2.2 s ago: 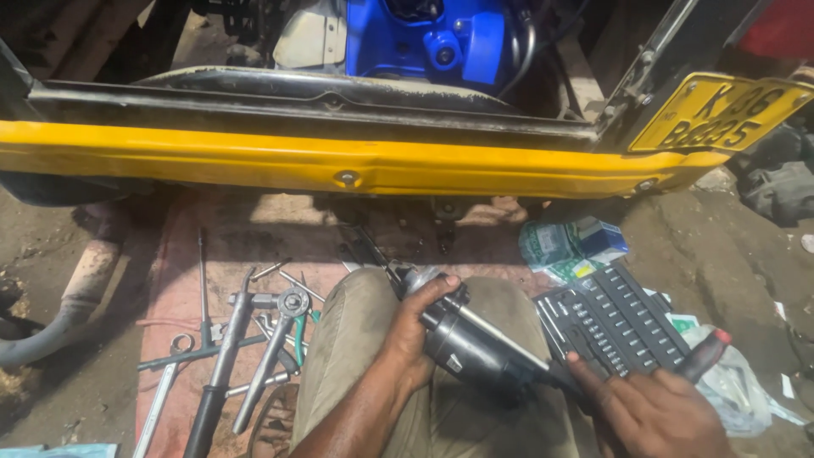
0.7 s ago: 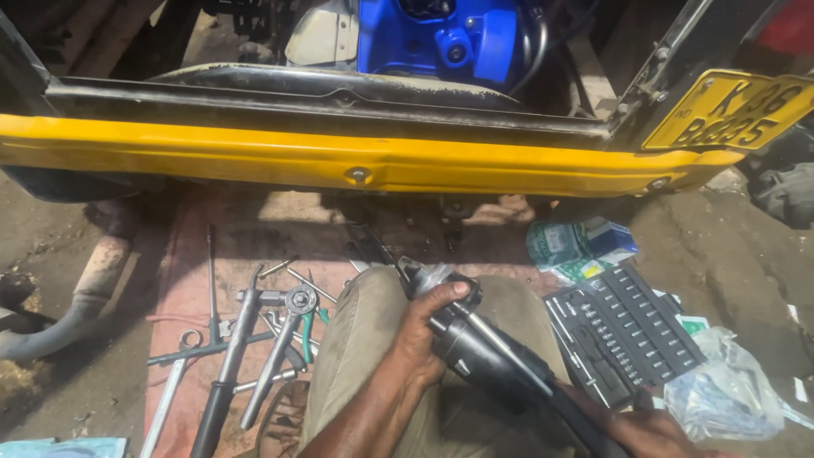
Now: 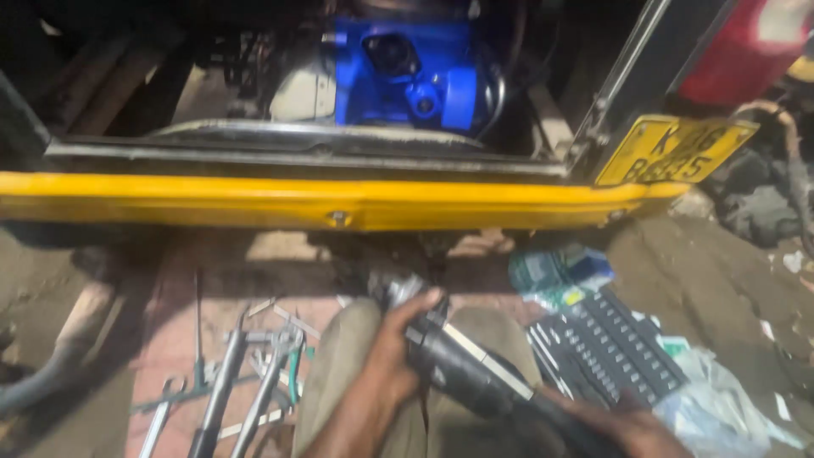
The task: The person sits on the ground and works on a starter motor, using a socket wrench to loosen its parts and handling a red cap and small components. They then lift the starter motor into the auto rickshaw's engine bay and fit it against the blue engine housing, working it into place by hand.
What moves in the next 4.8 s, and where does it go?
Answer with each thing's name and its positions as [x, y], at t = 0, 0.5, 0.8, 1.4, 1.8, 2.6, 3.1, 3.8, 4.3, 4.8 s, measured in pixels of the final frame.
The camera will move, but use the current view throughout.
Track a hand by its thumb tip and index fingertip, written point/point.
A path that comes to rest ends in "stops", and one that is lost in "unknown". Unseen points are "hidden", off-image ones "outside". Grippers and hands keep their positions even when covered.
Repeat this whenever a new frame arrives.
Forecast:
black and silver starter motor: [452, 354] [512, 363] [508, 366] [504, 377] [497, 374] [497, 376] [502, 378] [398, 315] [508, 234] [594, 170]
socket wrench with black and red handle: [541, 402] [646, 417] [640, 435] [618, 414] [604, 403] [604, 386] [606, 369] [577, 331] hidden hidden
left hand: [428, 292]/[440, 294] [528, 390]/[502, 330] [516, 431]/[497, 315] [501, 444]/[485, 329] [497, 420]/[480, 328] [503, 413]/[488, 344] [504, 412]/[484, 336] [427, 379]/[376, 280] unknown
right hand: [576, 439]/[557, 393] outside/[675, 411] outside/[663, 421] [687, 434]/[635, 394] [668, 403]/[616, 385] [688, 414]/[629, 365] [673, 372]/[631, 349] [607, 359]/[572, 322] unknown

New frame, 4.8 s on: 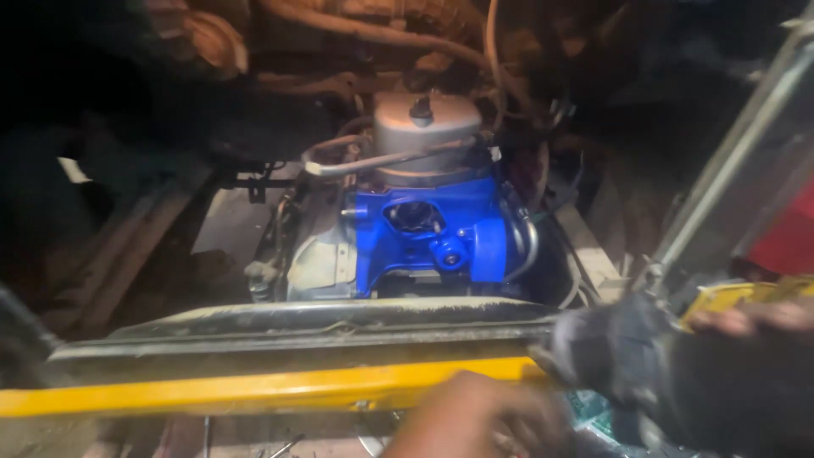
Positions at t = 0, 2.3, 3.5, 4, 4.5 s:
black and silver starter motor: [674, 369] [419, 245] [558, 258] [545, 265] [532, 282]
left hand: [496, 447]/[491, 385] [297, 315]/[334, 286] [434, 312]/[419, 314] [474, 326]/[471, 327] [500, 304]/[503, 332]
right hand: [799, 389]/[754, 322] [544, 193]/[559, 180] [519, 281]/[577, 224] [508, 254]/[560, 228] [540, 215]/[570, 240]

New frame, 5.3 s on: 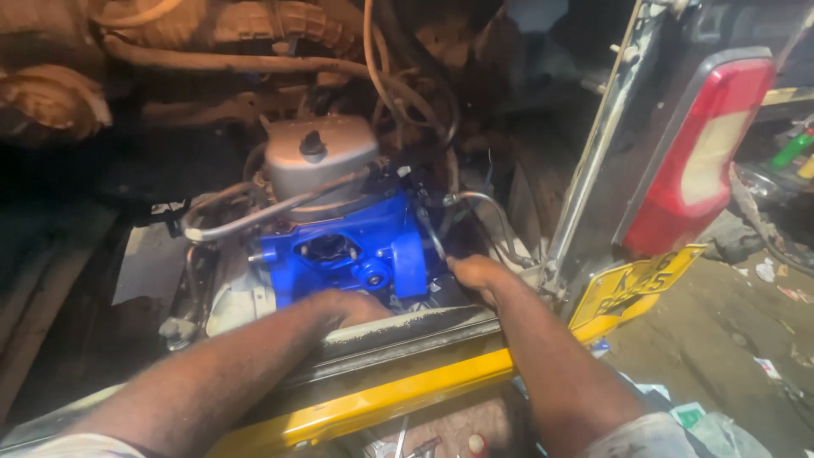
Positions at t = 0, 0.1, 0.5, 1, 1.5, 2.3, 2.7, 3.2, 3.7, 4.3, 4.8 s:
black and silver starter motor: [426, 300] [422, 307] [419, 315] [433, 327] [433, 332] [375, 321] [351, 316] [348, 316] [356, 320] stops
left hand: [433, 316]/[432, 328] [425, 320]/[422, 328] [409, 322]/[399, 319] [400, 324]/[387, 326] [405, 329]/[394, 325] [218, 313]/[208, 336] [210, 300]/[198, 319] [211, 302]/[202, 319] [278, 317]/[251, 334] [254, 278]/[219, 252] [299, 318]/[246, 228]
right hand: [448, 262]/[457, 279] [448, 270]/[448, 280] [451, 291]/[453, 298] [453, 326]/[455, 332] [442, 334]/[450, 334] [432, 329]/[434, 333] [419, 322]/[419, 336] [404, 330]/[419, 324] [411, 330]/[407, 313] [418, 336]/[411, 325] [407, 346]/[386, 323]

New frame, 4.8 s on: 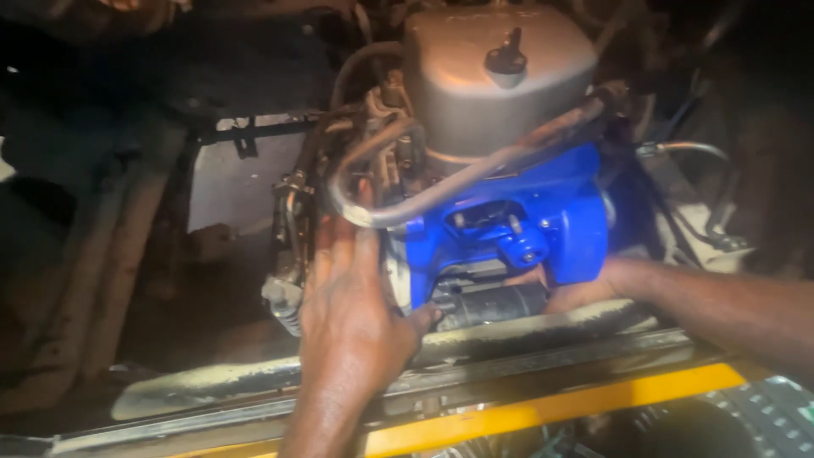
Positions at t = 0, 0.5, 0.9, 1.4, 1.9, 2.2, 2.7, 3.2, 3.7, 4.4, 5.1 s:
black and silver starter motor: [493, 305] [491, 305] [477, 289] [473, 296] [467, 278] stops
left hand: [433, 315]/[360, 191] [417, 305]/[346, 214] [437, 319]/[348, 207] [424, 305]/[347, 212] [443, 287]/[387, 270] [432, 283]/[367, 267] [425, 302]/[327, 232] [400, 283]/[326, 236] [341, 274]/[309, 252] [325, 298]/[312, 285] [336, 299]/[322, 291]
right hand: [535, 329]/[498, 294] [536, 339]/[490, 280] [526, 306]/[486, 272] [540, 305]/[511, 286] [762, 429]/[749, 416] [610, 435]/[605, 419] [588, 454]/[587, 446] [655, 452]/[635, 430] [461, 300]/[444, 289] [457, 293]/[432, 293] [465, 292]/[449, 289]

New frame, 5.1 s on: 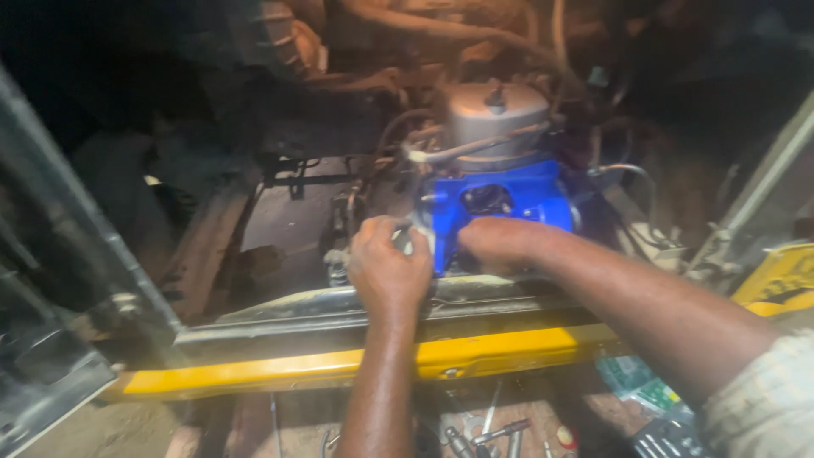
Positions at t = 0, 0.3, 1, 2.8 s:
black and silver starter motor: [485, 267] [485, 267] [485, 267] [510, 264]
left hand: [412, 231]/[403, 227] [416, 232]/[407, 228] [437, 245]/[438, 232] [482, 253]/[480, 255]
right hand: [485, 261]/[473, 262] [490, 263]/[479, 263] [507, 275]/[506, 269] unknown

